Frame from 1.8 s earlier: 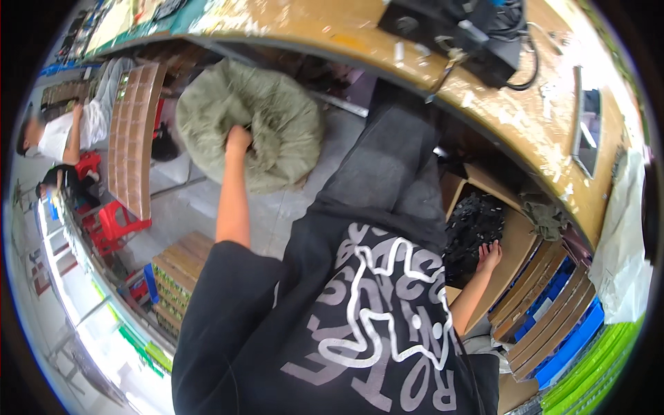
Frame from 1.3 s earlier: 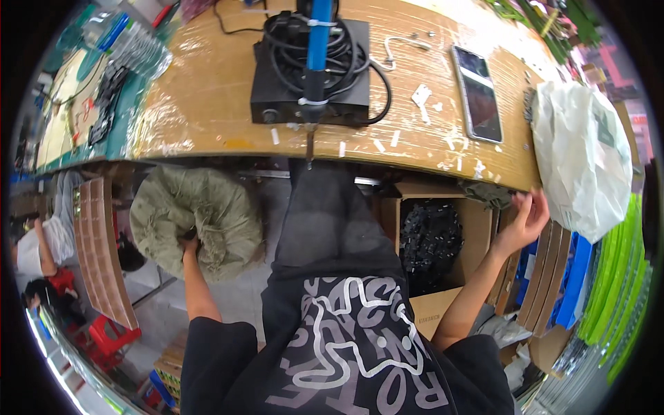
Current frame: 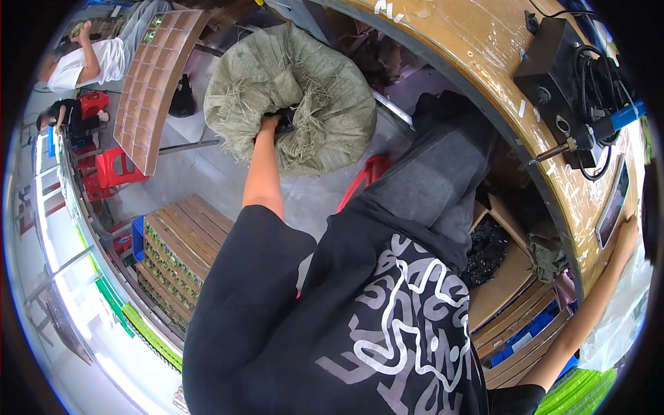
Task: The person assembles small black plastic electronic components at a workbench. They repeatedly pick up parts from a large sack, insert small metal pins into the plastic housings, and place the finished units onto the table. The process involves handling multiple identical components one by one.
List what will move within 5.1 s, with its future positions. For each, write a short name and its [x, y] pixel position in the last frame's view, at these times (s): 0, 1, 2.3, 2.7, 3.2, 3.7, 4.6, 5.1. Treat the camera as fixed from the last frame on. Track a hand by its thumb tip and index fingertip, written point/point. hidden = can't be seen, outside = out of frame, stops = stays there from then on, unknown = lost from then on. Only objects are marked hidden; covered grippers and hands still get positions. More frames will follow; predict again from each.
bunch of black plastic chassis: hidden hidden [251, 100] [257, 117] [259, 155] [297, 67] outside outside
left hand: [285, 114]/[261, 113] [272, 105]/[253, 105] [240, 70]/[240, 74] [242, 105]/[244, 105] [234, 151]/[247, 137] [238, 78]/[270, 37] outside [285, 105]/[259, 103]

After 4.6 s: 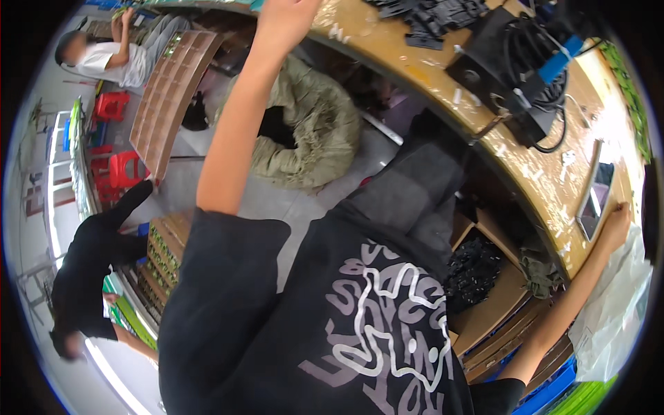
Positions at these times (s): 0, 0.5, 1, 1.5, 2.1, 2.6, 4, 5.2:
left hand: outside [283, 125]/[260, 123] [299, 122]/[279, 125] [299, 121]/[280, 125] [297, 114]/[279, 118] [295, 115]/[277, 118] [305, 114]/[290, 119] [254, 112]/[244, 112]

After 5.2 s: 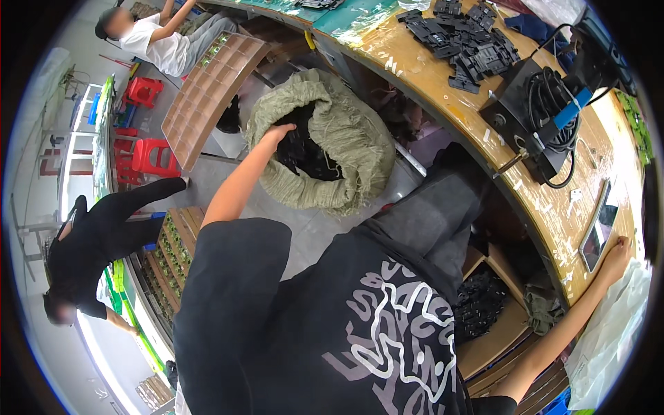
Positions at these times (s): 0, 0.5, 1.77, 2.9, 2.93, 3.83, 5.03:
bunch of black plastic chassis: [301, 145] [311, 133] outside [486, 36] stops
black plastic chassis: hidden hidden hidden hidden hidden [408, 196] [485, 256]
left hand: [294, 123]/[284, 121] [304, 109]/[312, 113] outside outside outside [414, 187]/[418, 170] [489, 265]/[490, 248]
right hand: [621, 244]/[621, 240] [621, 244]/[621, 238] [619, 241]/[618, 238] [619, 243]/[620, 236] [619, 242]/[620, 236] [617, 239]/[619, 241] [512, 281]/[519, 281]

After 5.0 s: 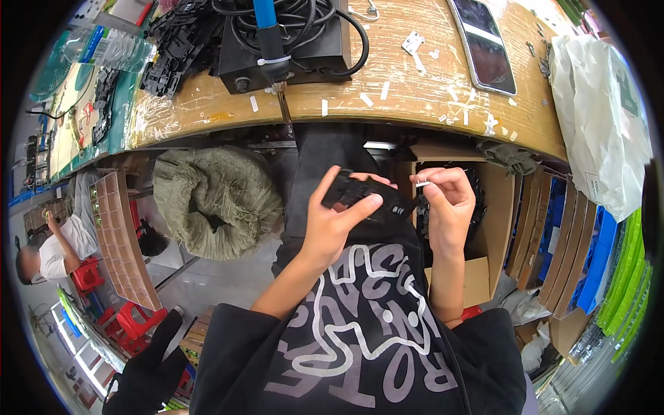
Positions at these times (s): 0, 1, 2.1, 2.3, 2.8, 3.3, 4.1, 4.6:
black plastic chassis: [365, 197] [357, 209] [350, 214] [349, 215] [347, 218] [359, 228] [334, 245] [342, 222]
small metal pin: [421, 184] [416, 196] [411, 198] [410, 199] [409, 202] [414, 196] hidden hidden
left hand: [377, 201]/[363, 185] [349, 217]/[322, 208] [342, 227]/[314, 214] [339, 228]/[312, 215] [338, 231]/[309, 220] [372, 247]/[347, 221] [355, 217]/[373, 213] [349, 206]/[345, 190]
right hand: [423, 188]/[431, 181] [417, 198]/[426, 194] [413, 201]/[423, 197] [411, 202]/[422, 198] [409, 204]/[420, 202] [415, 197]/[433, 189] [378, 209]/[391, 193] [354, 213]/[353, 198]

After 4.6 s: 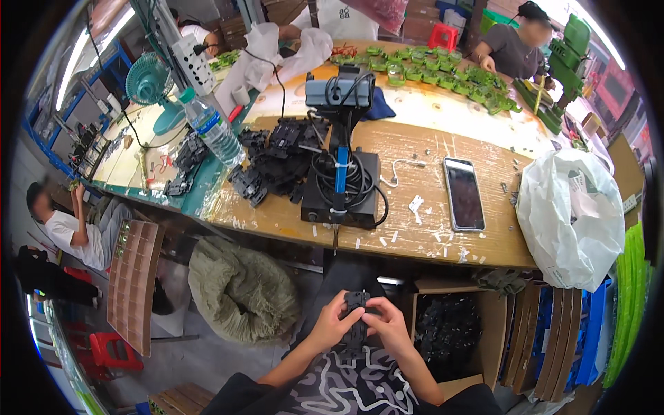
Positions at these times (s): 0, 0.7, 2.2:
black plastic chassis: [355, 322] [333, 301] [340, 291]
left hand: [362, 310]/[360, 300] [332, 282]/[330, 275] [340, 270]/[336, 262]
right hand: [365, 316]/[365, 306] [421, 222]/[423, 213] [438, 198]/[433, 187]

